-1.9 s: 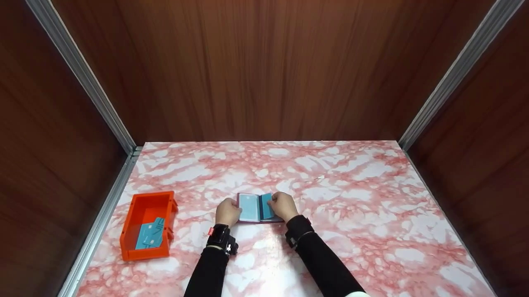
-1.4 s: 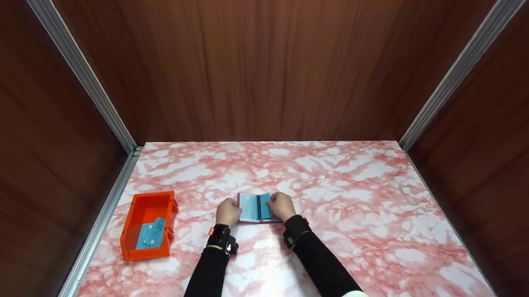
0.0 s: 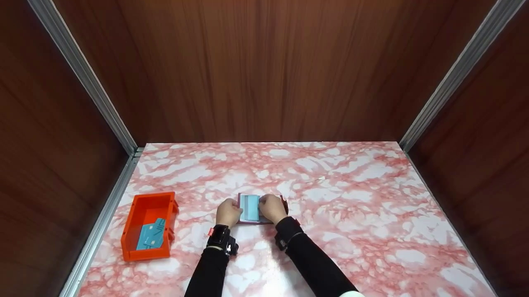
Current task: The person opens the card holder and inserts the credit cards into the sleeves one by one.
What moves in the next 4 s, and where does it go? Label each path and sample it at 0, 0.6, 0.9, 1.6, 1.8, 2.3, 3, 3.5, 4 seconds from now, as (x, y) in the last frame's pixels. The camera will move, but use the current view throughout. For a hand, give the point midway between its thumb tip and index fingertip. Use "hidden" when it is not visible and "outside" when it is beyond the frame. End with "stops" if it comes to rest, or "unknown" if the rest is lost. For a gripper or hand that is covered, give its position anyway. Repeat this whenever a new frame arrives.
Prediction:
right hand: (265, 200) (263, 201) (263, 200) (274, 193) (277, 194) (279, 195) (279, 199) (276, 199) (271, 201)

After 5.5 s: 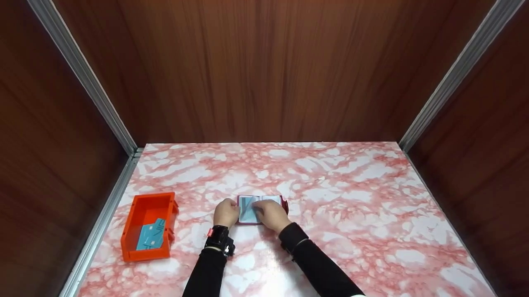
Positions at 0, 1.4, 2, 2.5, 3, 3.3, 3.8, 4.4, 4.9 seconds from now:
left hand: (242, 204) (245, 208) (245, 208) (244, 208) (244, 208) (243, 205) (223, 193) (179, 190) (159, 205)
right hand: (259, 205) (263, 199) (275, 199) (279, 202) stops

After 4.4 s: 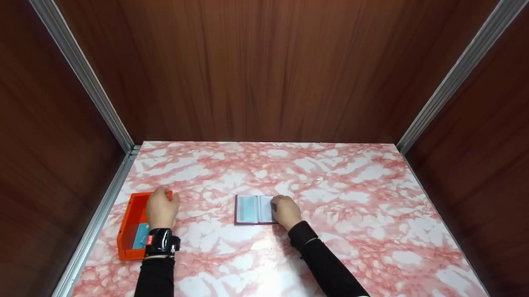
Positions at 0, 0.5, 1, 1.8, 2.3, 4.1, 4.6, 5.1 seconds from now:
left hand: (177, 189) (156, 204) (156, 214) stops

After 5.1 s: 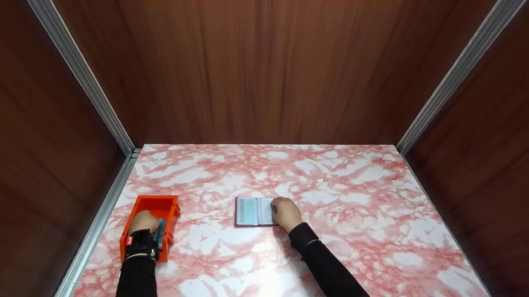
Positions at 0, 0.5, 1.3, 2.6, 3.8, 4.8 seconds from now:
teal VIP card: hidden (161, 230) (160, 214) (206, 196) (244, 204) (255, 203)
right hand: (278, 206) (278, 206) (278, 207) (277, 206) (263, 194) (267, 195)

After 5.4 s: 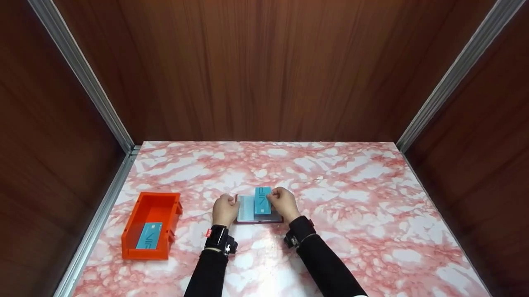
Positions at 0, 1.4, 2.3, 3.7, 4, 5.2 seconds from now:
teal VIP card: (263, 200) (263, 206) (257, 207) (248, 208) stops
right hand: (273, 193) (273, 198) (268, 200) (261, 200) (266, 195) (278, 195)

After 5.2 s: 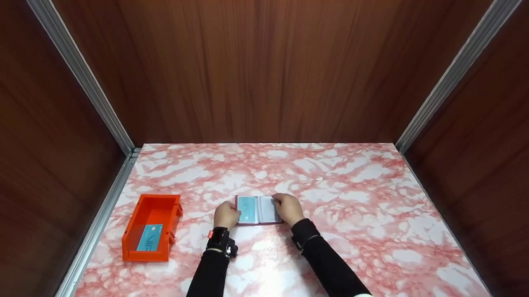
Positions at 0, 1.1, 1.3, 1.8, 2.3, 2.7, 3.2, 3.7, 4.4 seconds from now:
right hand: (278, 196) (275, 200) (274, 201) (266, 203) (259, 206) (256, 207) (256, 207) (256, 207) (263, 197)

